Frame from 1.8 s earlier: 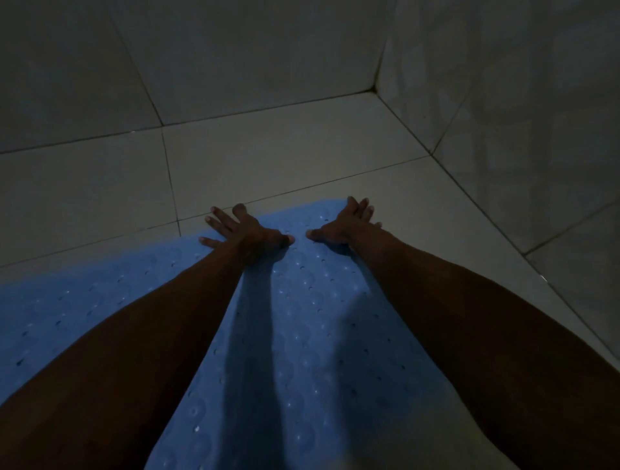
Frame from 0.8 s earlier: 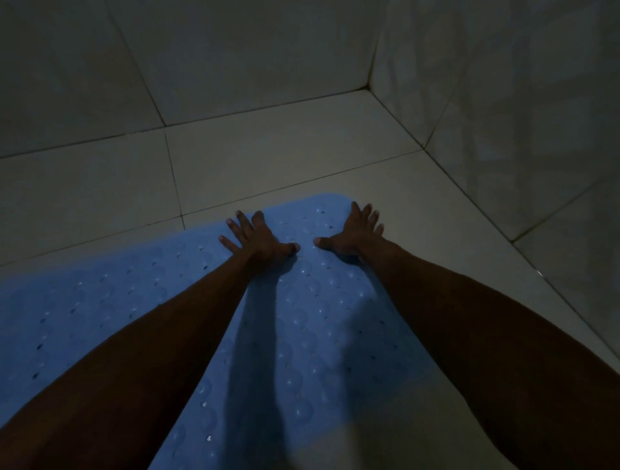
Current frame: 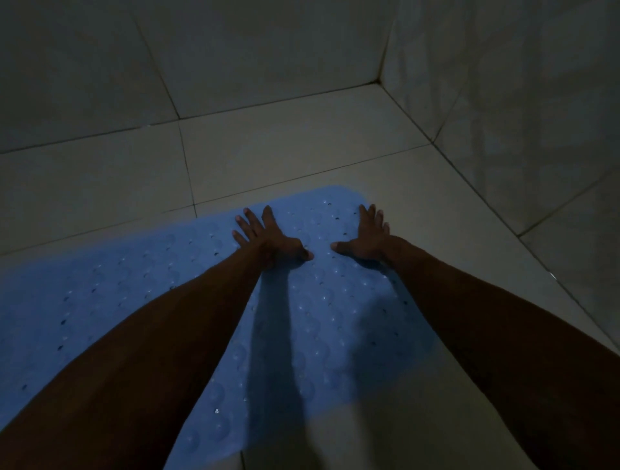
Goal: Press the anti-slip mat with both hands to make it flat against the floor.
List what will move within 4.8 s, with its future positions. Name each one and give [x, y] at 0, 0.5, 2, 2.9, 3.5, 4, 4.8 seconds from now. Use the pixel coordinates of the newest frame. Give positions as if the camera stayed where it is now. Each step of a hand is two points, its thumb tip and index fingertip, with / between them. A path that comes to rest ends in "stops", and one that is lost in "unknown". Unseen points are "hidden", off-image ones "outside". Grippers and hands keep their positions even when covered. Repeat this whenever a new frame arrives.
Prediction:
left hand: [312, 255]/[263, 207] [313, 254]/[264, 209] [328, 294]/[280, 233] [340, 316]/[292, 245] [341, 316]/[294, 250] [345, 337]/[300, 261] [350, 338]/[310, 272]
right hand: [331, 247]/[364, 205] [330, 245]/[358, 205] [336, 265]/[368, 221] [343, 284]/[374, 231] [354, 306]/[369, 251] [353, 305]/[376, 249] [368, 330]/[379, 263]

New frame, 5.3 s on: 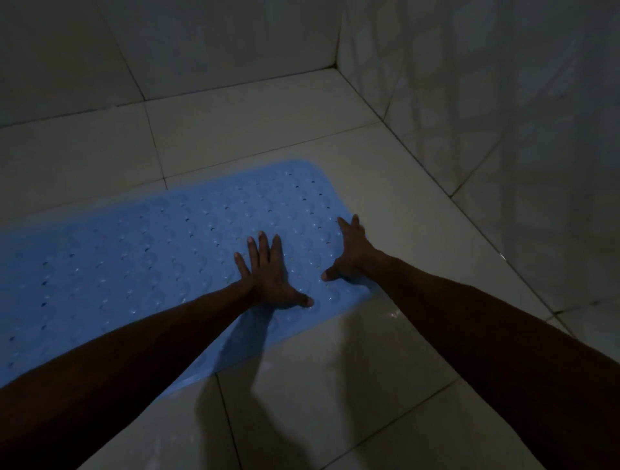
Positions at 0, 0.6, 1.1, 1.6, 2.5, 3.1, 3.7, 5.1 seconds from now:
left hand: [314, 304]/[274, 235] [317, 307]/[275, 240] [316, 306]/[279, 241] [317, 305]/[286, 235] [345, 269]/[296, 219] [347, 270]/[294, 217] [335, 252]/[292, 215] [324, 236]/[262, 196]
right hand: [320, 276]/[343, 216] [333, 295]/[355, 234] [332, 295]/[356, 236] [350, 291]/[373, 236] [349, 285]/[378, 231] [358, 264]/[387, 213] [355, 254]/[381, 215] [339, 232]/[389, 207]

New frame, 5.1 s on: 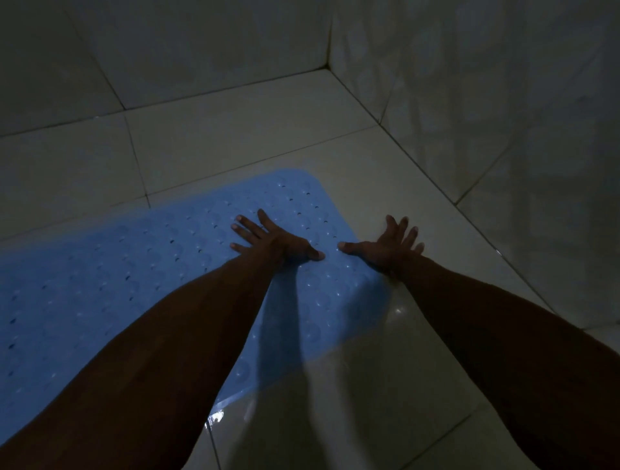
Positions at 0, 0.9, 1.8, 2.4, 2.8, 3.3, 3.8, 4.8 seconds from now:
left hand: [322, 254]/[254, 212] [319, 233]/[261, 213] [310, 222]/[256, 202] [304, 216]/[253, 185] [301, 202]/[252, 187] [287, 198]/[249, 181] [287, 190]/[246, 181] [280, 180]/[236, 173]
right hand: [338, 250]/[391, 218] [328, 231]/[385, 206] [319, 217]/[376, 191] [313, 204]/[364, 188] [312, 203]/[366, 177] [305, 188]/[355, 174] [305, 189]/[350, 164] [304, 190]/[348, 166]

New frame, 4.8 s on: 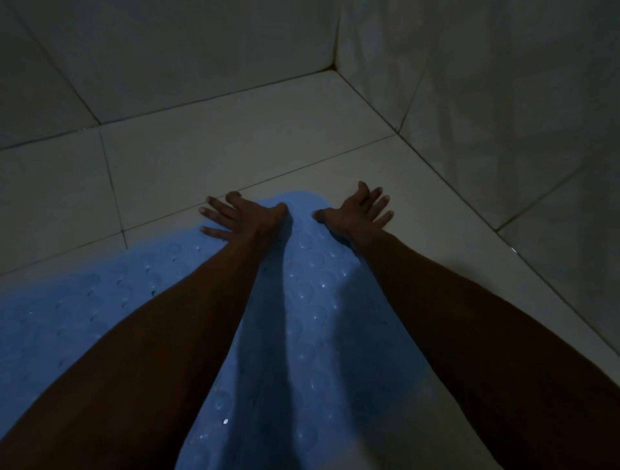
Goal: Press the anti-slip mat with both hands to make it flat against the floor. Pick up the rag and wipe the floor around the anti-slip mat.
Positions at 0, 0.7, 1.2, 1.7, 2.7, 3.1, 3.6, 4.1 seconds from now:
tan cleaning rag: hidden hidden hidden hidden hidden hidden outside [110, 127]
left hand: [284, 206]/[231, 198] [202, 166]/[207, 179] unknown
right hand: [313, 217]/[365, 186] [338, 202]/[339, 171] unknown

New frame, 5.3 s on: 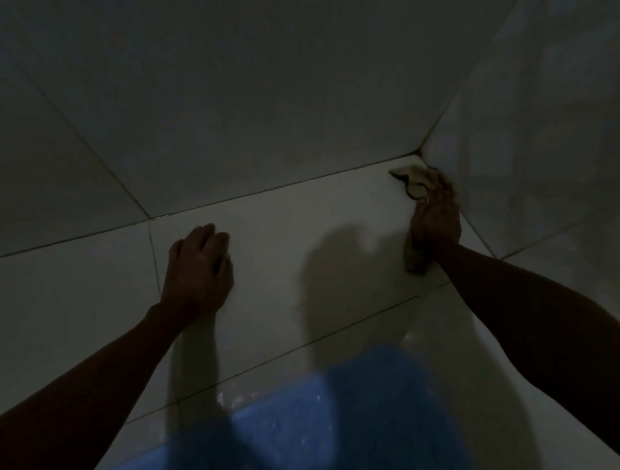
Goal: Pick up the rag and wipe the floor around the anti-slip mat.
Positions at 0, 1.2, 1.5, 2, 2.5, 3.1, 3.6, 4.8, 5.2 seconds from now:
tan cleaning rag: [425, 202] [141, 338] [202, 330] [428, 259] [490, 304] [451, 338] [531, 361] outside outside
left hand: [226, 258]/[221, 237] [53, 365]/[52, 336] [138, 347]/[125, 319] [346, 339]/[336, 305] [396, 359]/[397, 321] [391, 357]/[381, 319] [452, 410]/[432, 361] outside outside
right hand: [424, 202]/[432, 191] [143, 388]/[126, 357] [229, 364]/[209, 341] [436, 294]/[433, 256] [469, 328]/[473, 301] [421, 362]/[436, 329] [531, 387]/[518, 355] outside outside

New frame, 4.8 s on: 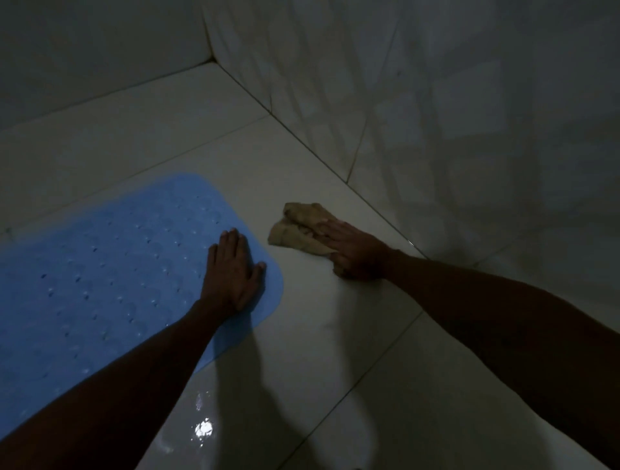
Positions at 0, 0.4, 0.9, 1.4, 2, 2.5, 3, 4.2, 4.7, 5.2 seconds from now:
tan cleaning rag: [305, 231] [368, 236] [385, 256] [357, 273] [187, 406] outside [60, 326] outside outside outside
left hand: [262, 262]/[239, 235] [273, 267]/[244, 240] [271, 268]/[245, 245] [225, 307]/[212, 278] [107, 397]/[98, 358] [61, 421]/[42, 391] outside outside outside outside
right hand: [329, 253]/[318, 232] [386, 263]/[377, 237] [390, 278]/[391, 247] [356, 295]/[349, 274] [190, 456]/[174, 416] outside [20, 275]/[43, 284] outside outside outside

